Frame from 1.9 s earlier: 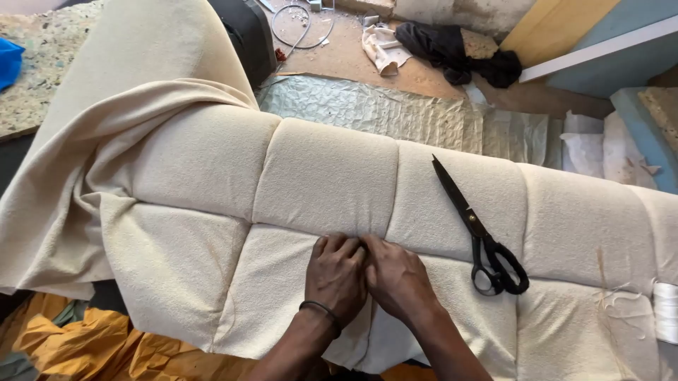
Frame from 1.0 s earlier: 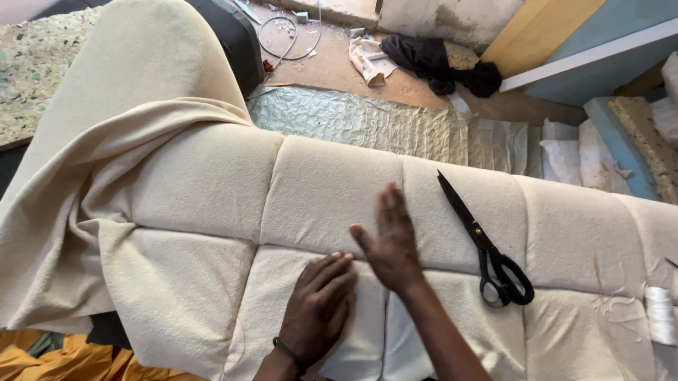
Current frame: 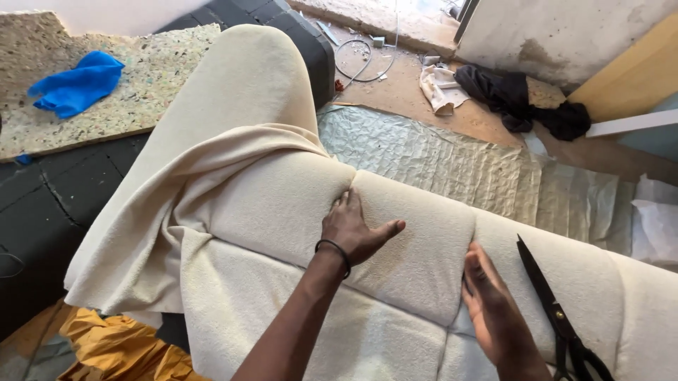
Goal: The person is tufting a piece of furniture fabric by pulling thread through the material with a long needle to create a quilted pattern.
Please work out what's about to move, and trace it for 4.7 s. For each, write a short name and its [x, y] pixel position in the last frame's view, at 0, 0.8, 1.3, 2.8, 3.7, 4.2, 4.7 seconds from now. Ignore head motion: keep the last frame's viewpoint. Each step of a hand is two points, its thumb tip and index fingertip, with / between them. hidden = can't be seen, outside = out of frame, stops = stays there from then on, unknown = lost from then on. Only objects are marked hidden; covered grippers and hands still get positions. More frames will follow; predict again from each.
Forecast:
cream upholstery fabric: [387, 301] [383, 297] [381, 296] [390, 291] [387, 294] [379, 287] [394, 300]
left hand: [404, 224]/[351, 188] [390, 250]/[338, 216] [385, 251]/[341, 214] [365, 308]/[328, 264] [442, 324]/[402, 292] [441, 323]/[402, 291] [466, 343]/[461, 324]
right hand: [473, 255]/[471, 243] [430, 281]/[464, 272] [439, 284]/[453, 268] [377, 311]/[369, 290] [510, 351]/[538, 298] [462, 359]/[455, 311] [482, 369]/[467, 319]

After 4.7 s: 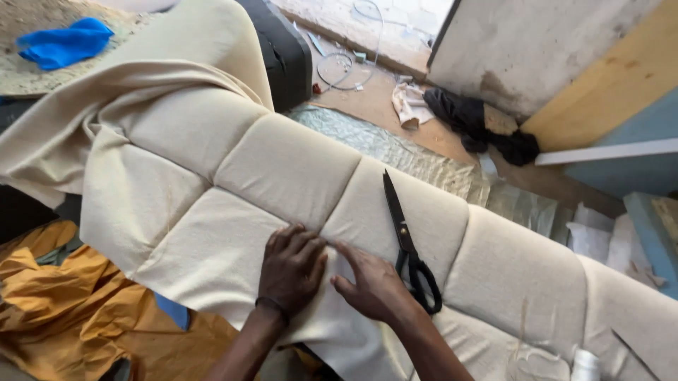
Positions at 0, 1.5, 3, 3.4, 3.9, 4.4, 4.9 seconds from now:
left hand: [324, 255]/[324, 241] [318, 251]/[322, 245] [270, 224]/[260, 200] [265, 207]/[263, 198] [243, 197]/[245, 188] [331, 264]/[338, 243] [344, 250]/[340, 249]
right hand: [333, 279]/[333, 241] [340, 279]/[330, 246] [295, 272]/[306, 237] [257, 232]/[261, 200] [305, 271]/[318, 238] [334, 272]/[338, 244] [342, 269]/[344, 240]

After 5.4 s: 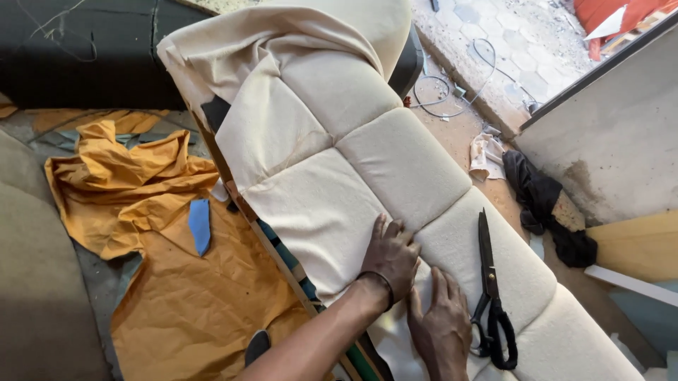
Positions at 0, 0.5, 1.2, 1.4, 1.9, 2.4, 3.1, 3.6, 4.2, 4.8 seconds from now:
left hand: [417, 258]/[415, 254] [432, 270]/[422, 269] [422, 279]/[423, 262] [423, 278]/[424, 256] [426, 278]/[425, 253] [438, 290]/[438, 274] [440, 293]/[435, 266] [443, 295]/[438, 266] [444, 295]/[439, 268] [454, 295]/[437, 276]
right hand: [413, 290]/[436, 267] [421, 283]/[425, 274] [431, 293]/[427, 269] [419, 305]/[427, 267] [431, 329]/[452, 297] [413, 323]/[443, 281] [427, 322]/[453, 293] [422, 334]/[455, 294] [433, 331]/[454, 296] [433, 332]/[451, 295]

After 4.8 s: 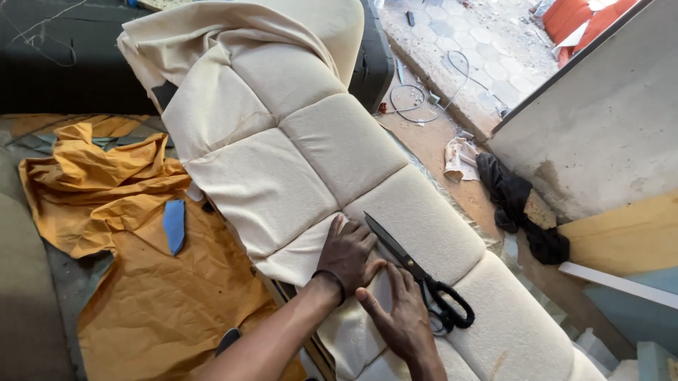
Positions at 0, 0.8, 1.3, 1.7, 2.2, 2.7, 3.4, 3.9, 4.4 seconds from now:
cream upholstery fabric: [311, 167] [316, 168] [311, 168] [310, 167] [307, 166] [309, 168] [318, 176] [318, 171] [325, 177]
left hand: [387, 262]/[373, 246] [391, 265]/[387, 264] [395, 264]/[387, 264] [395, 284]/[391, 272] [397, 295]/[392, 264] [397, 277]/[390, 258] [399, 274]/[385, 254] [402, 274]/[386, 254] [403, 270]/[384, 259]
right hand: [361, 292]/[386, 263] [367, 287]/[390, 270] [365, 280]/[389, 266] [379, 293]/[386, 276] [375, 294]/[404, 280] [376, 370]/[388, 335] outside/[368, 376] outside/[343, 372] outside/[361, 370]

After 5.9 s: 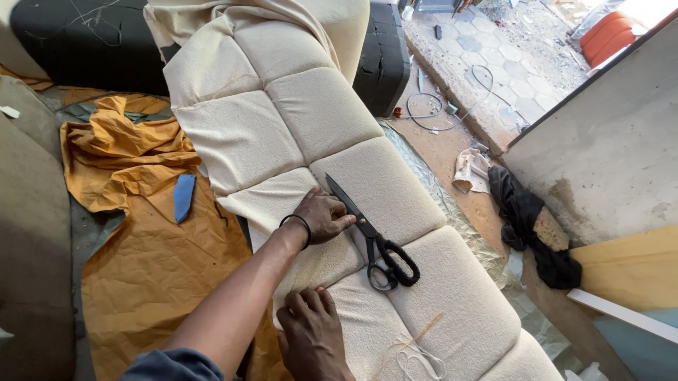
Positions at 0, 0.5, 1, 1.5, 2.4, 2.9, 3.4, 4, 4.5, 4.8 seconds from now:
left hand: [356, 219]/[340, 225] [359, 223]/[340, 225] [340, 196]/[345, 203] [342, 216]/[343, 216] [332, 207]/[331, 200] [380, 304]/[380, 292] [385, 300]/[383, 294] [384, 303]/[386, 296] [382, 300]/[384, 297] [360, 286]/[370, 272]
right hand: [280, 333]/[284, 321] [336, 277]/[345, 259] [308, 243]/[328, 216] [338, 293]/[353, 265] [429, 372]/[439, 366] [382, 331]/[402, 307] [378, 319]/[391, 303] [380, 305]/[385, 306] [386, 319]/[387, 296] [378, 316]/[389, 291]

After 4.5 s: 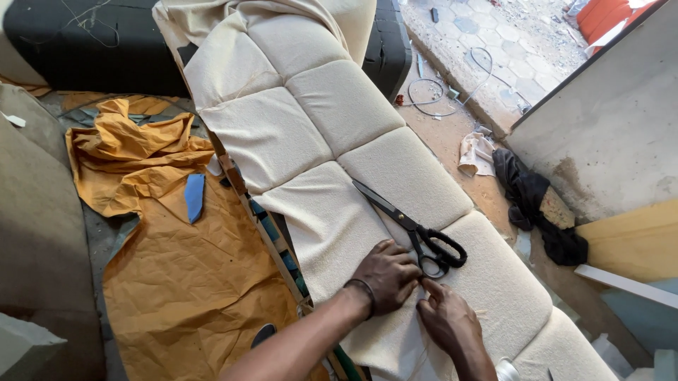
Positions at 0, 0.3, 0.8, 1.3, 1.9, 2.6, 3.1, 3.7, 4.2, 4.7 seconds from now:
left hand: [418, 283]/[419, 279] [397, 271]/[404, 257] [404, 268]/[401, 258] [393, 264]/[397, 263] [393, 254]/[393, 257] [392, 255]/[398, 258] [393, 259]/[399, 260] [363, 208]/[368, 204] [315, 162]/[332, 159] [286, 99]/[290, 102]
right hand: [424, 300]/[420, 279] [416, 298]/[422, 274] [400, 281]/[401, 267] [399, 279]/[394, 264] [394, 272]/[391, 252] [390, 268]/[390, 264] [390, 265]/[392, 267] [347, 226]/[361, 204] [323, 149]/[330, 141] [281, 123]/[297, 108]

